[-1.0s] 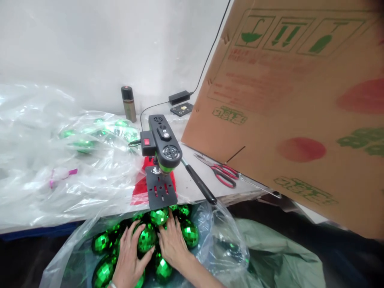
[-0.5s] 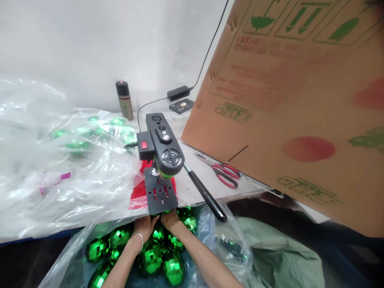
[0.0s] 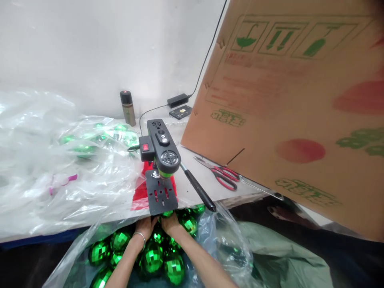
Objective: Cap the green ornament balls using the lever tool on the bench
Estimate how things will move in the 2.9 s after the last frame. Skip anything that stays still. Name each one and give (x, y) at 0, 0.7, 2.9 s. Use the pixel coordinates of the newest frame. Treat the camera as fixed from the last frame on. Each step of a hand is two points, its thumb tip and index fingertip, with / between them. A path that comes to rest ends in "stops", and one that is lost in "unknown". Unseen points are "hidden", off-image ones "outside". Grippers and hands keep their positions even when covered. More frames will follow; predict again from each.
left hand: (156, 217)/(153, 209) (88, 182)/(96, 181) (85, 126)/(89, 134)

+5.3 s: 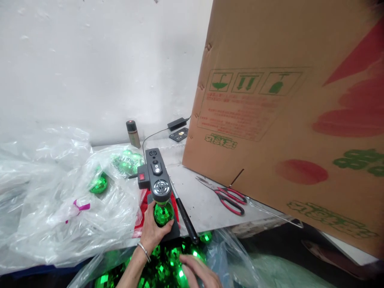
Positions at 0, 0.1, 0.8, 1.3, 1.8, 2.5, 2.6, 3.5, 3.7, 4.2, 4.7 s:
green faceted ornament ball: (163, 214) (163, 215) (164, 216) (165, 217) (165, 216) (165, 216) (165, 216) (161, 224) (160, 267) hidden hidden
left hand: (170, 220)/(158, 203) (169, 221)/(158, 203) (171, 223)/(159, 204) (171, 223)/(160, 204) (170, 222)/(160, 204) (170, 221)/(159, 203) (170, 221)/(159, 204) (165, 232)/(151, 212) (165, 277)/(153, 244) (126, 223)/(134, 216) (105, 185)/(99, 177)

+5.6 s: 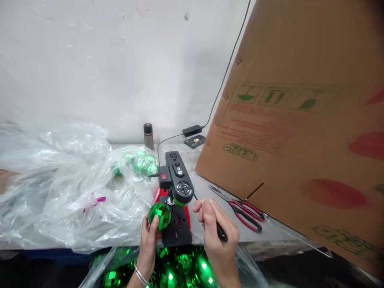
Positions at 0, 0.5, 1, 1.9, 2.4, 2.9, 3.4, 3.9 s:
black lever handle of the capping press: (211, 218) (211, 222) (212, 221) (211, 224) (211, 228) (210, 230) (209, 231) (202, 234)
green faceted ornament ball: (159, 217) (172, 218) (176, 223) (176, 218) stops
left hand: (156, 214)/(155, 210) (176, 227)/(163, 208) (178, 234)/(167, 213) (180, 226)/(170, 207) stops
right hand: (205, 205)/(198, 222) (205, 212)/(200, 226) (205, 210)/(198, 222) (205, 214)/(198, 227) (204, 223)/(198, 234) (205, 221)/(198, 234) (204, 223)/(197, 236) (203, 226)/(196, 239)

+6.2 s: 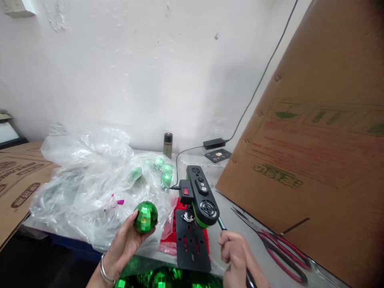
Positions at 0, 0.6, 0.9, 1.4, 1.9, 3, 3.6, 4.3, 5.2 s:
black lever handle of the capping press: (238, 256) (241, 258) (241, 259) (242, 259) (246, 254) stops
green faceted ornament ball: (145, 218) (176, 237) (185, 237) (190, 240) (192, 240) (194, 242) (194, 248) (193, 239) (195, 248)
left hand: (138, 209)/(147, 210) (184, 242)/(168, 221) (193, 248)/(183, 221) (196, 253)/(183, 223) (198, 254)/(185, 223) (200, 259)/(187, 225) (199, 265)/(188, 230) (199, 257)/(187, 224) (199, 265)/(190, 232)
right hand: (233, 241)/(227, 264) (235, 246)/(227, 264) (235, 247)/(229, 266) (235, 247)/(230, 267) (238, 235)/(228, 250) (237, 231)/(231, 253) (237, 230)/(231, 255) (238, 231)/(232, 257) (238, 233)/(231, 260)

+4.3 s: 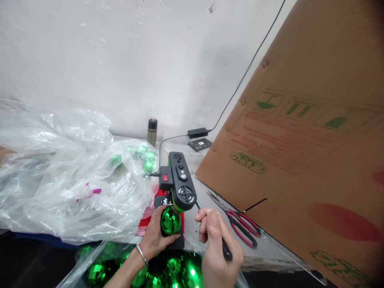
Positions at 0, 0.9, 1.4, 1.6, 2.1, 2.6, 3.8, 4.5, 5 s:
black lever handle of the capping press: (216, 233) (215, 235) (215, 234) (215, 235) (215, 235) (213, 238) (208, 244) (207, 245) (197, 244)
green faceted ornament ball: (170, 221) (171, 229) (171, 229) (171, 230) (170, 221) stops
left hand: (175, 235)/(166, 207) (174, 242)/(168, 215) (173, 244)/(168, 215) (170, 246)/(168, 216) (173, 235)/(165, 207) (174, 235)/(168, 207) stops
right hand: (211, 214)/(202, 238) (210, 216)/(202, 240) (210, 216)/(202, 240) (209, 217)/(201, 239) (211, 218)/(201, 237) (210, 222)/(199, 243) (206, 231)/(195, 247) (204, 232)/(193, 248) (201, 238)/(189, 252)

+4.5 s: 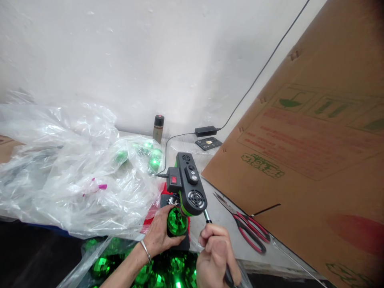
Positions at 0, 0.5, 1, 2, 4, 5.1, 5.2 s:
black lever handle of the capping press: (220, 253) (207, 250) (225, 245) (220, 250) (224, 244) (229, 244) (228, 243)
green faceted ornament ball: (177, 222) (177, 222) (176, 221) (166, 268) hidden hidden hidden
green faceted ornament ball: hidden hidden hidden hidden (129, 174) (164, 214) (167, 216)
left hand: (179, 236)/(175, 206) (179, 236)/(174, 207) (179, 233)/(173, 207) outside/(162, 244) (127, 168)/(130, 170) (167, 217)/(153, 203) (172, 221)/(156, 203)
right hand: (216, 238)/(203, 254) (211, 244)/(198, 257) (221, 233)/(210, 254) (216, 234)/(205, 253) (223, 226)/(210, 247) stops

